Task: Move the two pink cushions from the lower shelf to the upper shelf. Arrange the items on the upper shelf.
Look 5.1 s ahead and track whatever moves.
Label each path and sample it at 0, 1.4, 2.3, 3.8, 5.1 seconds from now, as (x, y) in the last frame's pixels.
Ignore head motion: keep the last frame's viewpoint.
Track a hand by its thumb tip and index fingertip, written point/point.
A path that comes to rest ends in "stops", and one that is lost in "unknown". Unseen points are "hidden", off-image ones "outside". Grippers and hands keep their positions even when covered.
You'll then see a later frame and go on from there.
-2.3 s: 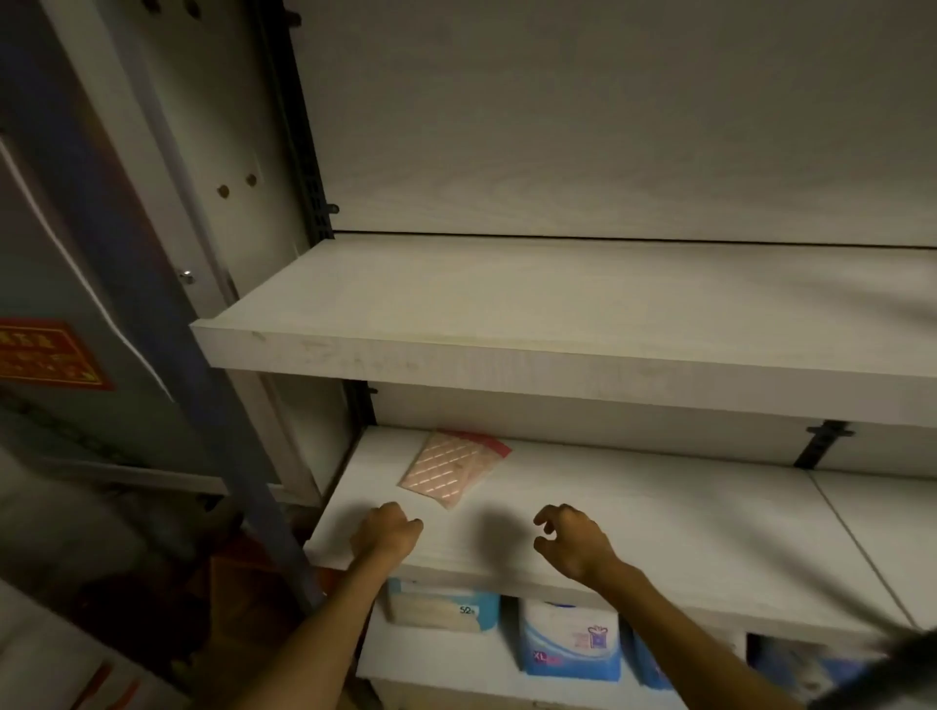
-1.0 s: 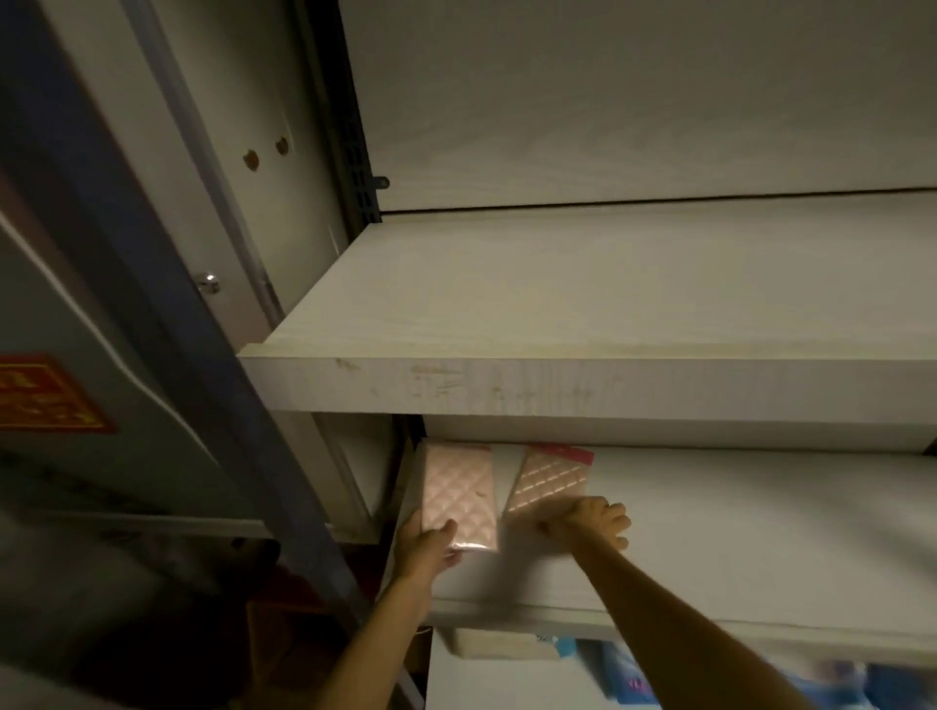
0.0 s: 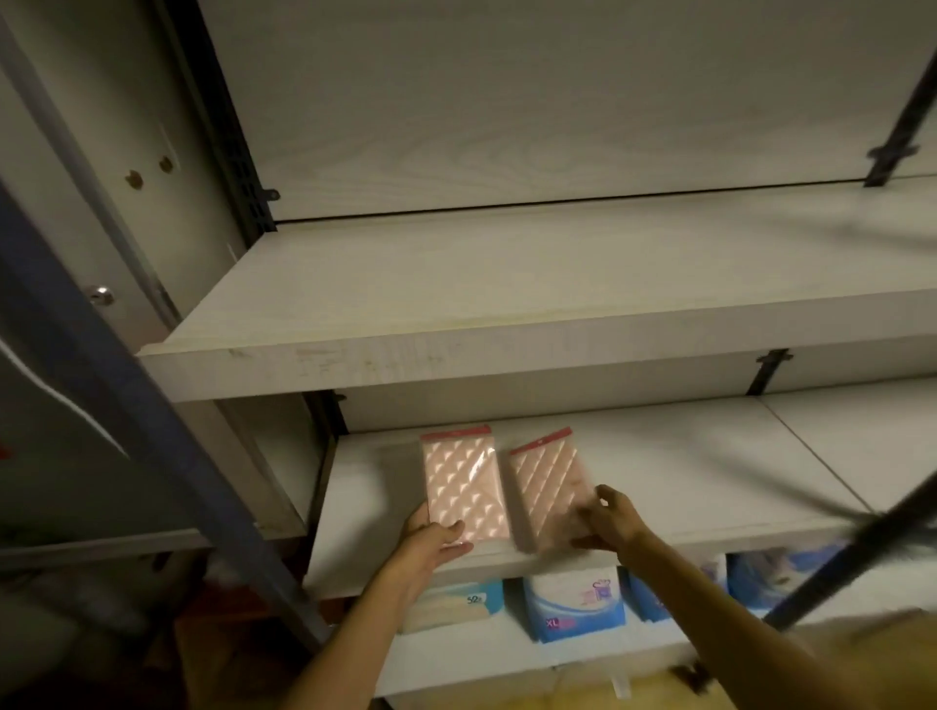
pink quilted cushion pack: (464, 485) outside outside outside outside
pink quilted cushion pack: (553, 489) outside outside outside outside
left hand: (467, 528)/(457, 498) outside outside outside outside
right hand: (577, 504)/(582, 498) outside outside outside outside

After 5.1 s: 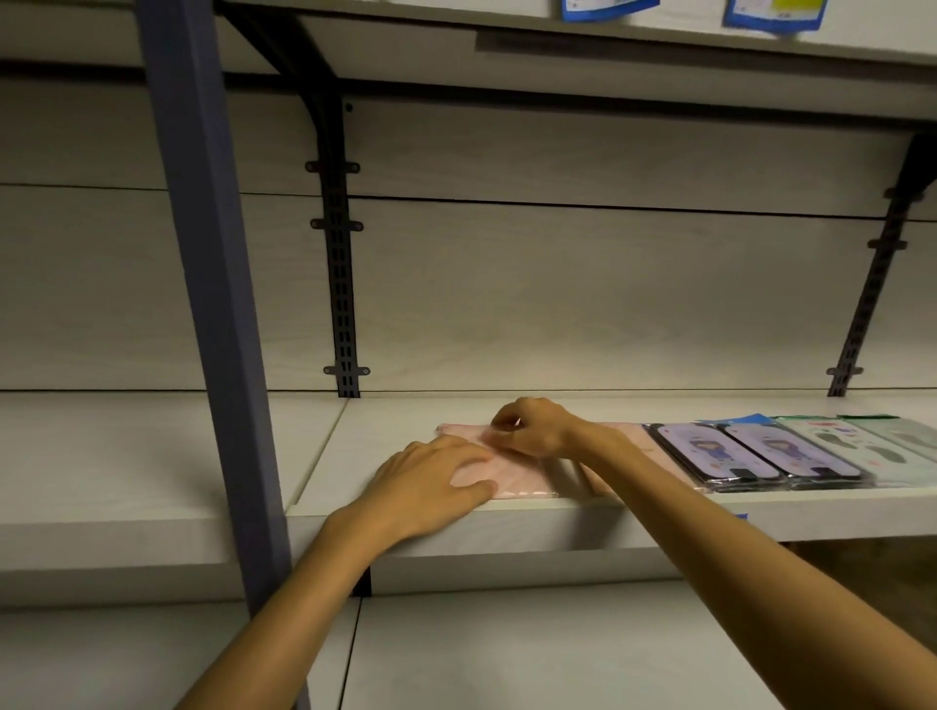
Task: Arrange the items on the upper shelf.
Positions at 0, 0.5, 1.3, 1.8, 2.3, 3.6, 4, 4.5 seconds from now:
pink quilted cushion pack: (501, 466) (489, 457) (454, 454) (454, 454) (454, 454) (458, 446) (455, 460) (455, 460)
pink quilted cushion pack: (632, 451) (632, 451) (632, 451) (632, 460) (610, 459) (564, 458) stops
left hand: (495, 478)/(493, 445) (496, 478)/(484, 449) (598, 460)/(588, 445) (641, 482)/(621, 463) (601, 482)/(583, 449) (537, 475)/(532, 449) (628, 457)/(616, 430) (742, 470)/(721, 435)
right hand: (486, 432)/(497, 434) (511, 443)/(520, 429) (606, 429)/(602, 414) (594, 433)/(594, 427) (575, 431)/(580, 420) (562, 437)/(570, 431) (653, 415)/(645, 404) (699, 444)/(673, 426)

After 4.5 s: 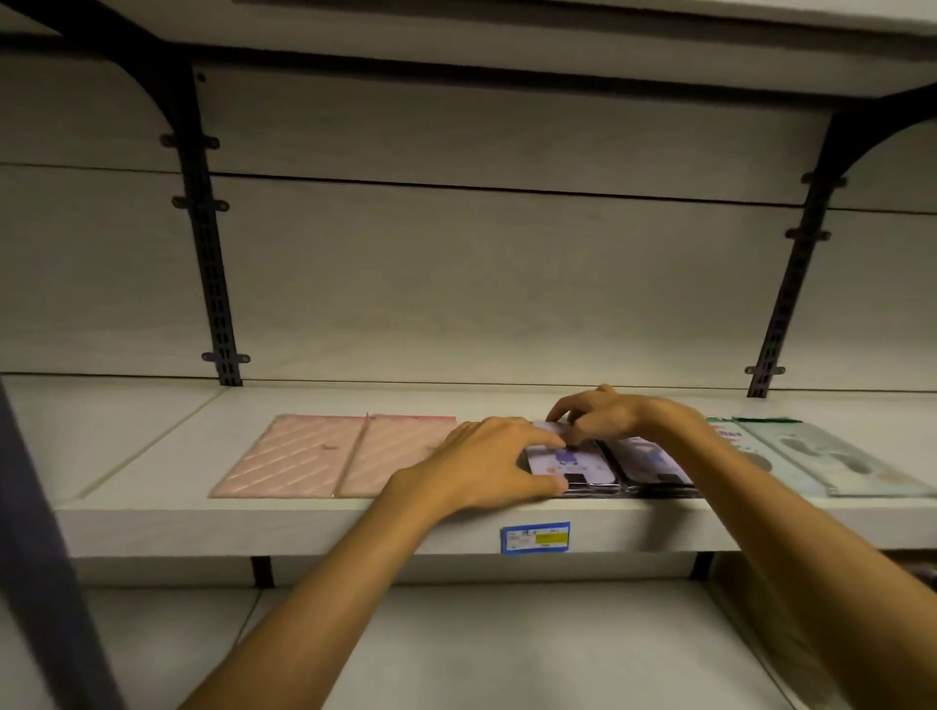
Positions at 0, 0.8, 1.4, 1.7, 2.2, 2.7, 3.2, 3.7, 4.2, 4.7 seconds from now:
purple cartoon pack: (568, 460) (558, 462) (512, 457) (505, 457) (505, 457) (500, 457) (482, 448) stops
purple cartoon pack: (651, 463) (651, 463) (651, 463) (651, 463) (651, 463) (651, 463) (665, 465) (666, 469) (601, 461) (587, 456)
left hand: (567, 475)/(566, 437) (556, 476)/(556, 452) (505, 476)/(512, 447) (497, 482)/(503, 452) (500, 487)/(506, 452) (519, 471)/(519, 437) (672, 482)/(647, 448) (680, 486)/(656, 475) (613, 470)/(606, 457) (611, 484)/(602, 446)
right hand: (560, 445)/(548, 425) (544, 439)/(555, 434) (516, 453)/(518, 423) (513, 453)/(517, 425) (494, 427)/(499, 427) (610, 424)/(597, 413) (631, 441)/(636, 424) (648, 438)/(630, 432) (615, 443)/(593, 424) (585, 427)/(586, 424)

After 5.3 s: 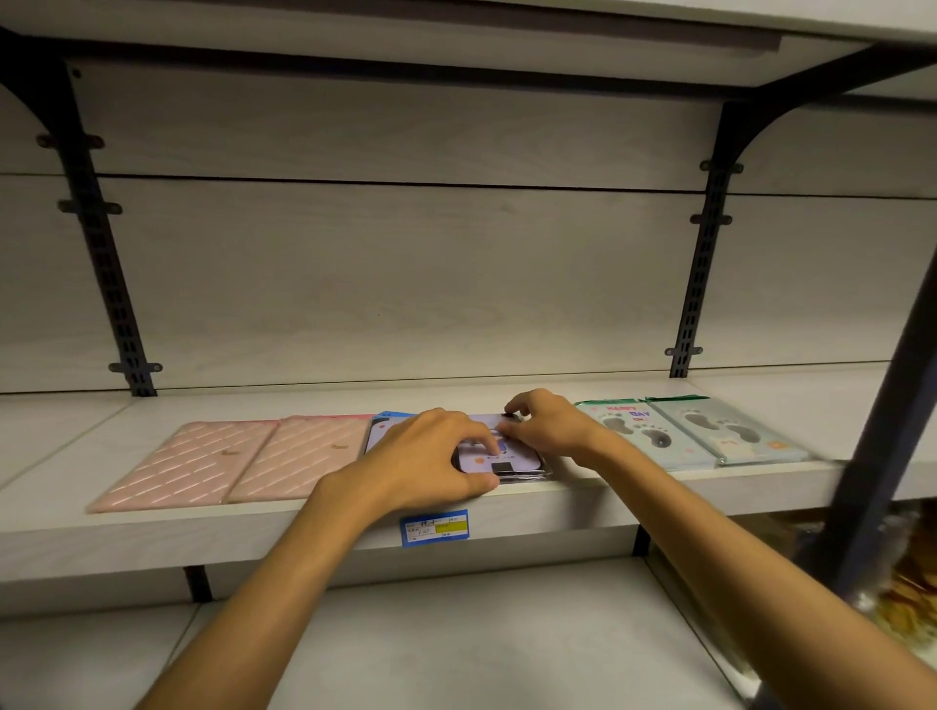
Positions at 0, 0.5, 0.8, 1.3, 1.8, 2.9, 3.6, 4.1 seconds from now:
green footprint-print pack: (644, 433) (644, 433) (646, 433) (633, 438) (583, 440) stops
green footprint-print pack: (728, 429) (728, 429) (728, 429) (728, 429) (728, 429) (688, 432) (666, 431) (651, 432)
left hand: (498, 473)/(499, 442) (560, 466)/(554, 442) (648, 458)/(633, 430) (649, 460)/(644, 432) (598, 464)/(592, 437) (660, 456)/(644, 423) (641, 441)/(605, 415) (283, 459)/(261, 432)
right hand: (498, 420)/(506, 407) (596, 390)/(578, 382) (652, 396)/(617, 387) (622, 407)/(611, 401) (581, 407)/(568, 406) (667, 408)/(696, 402) (650, 409)/(677, 405) (639, 417)/(671, 415)

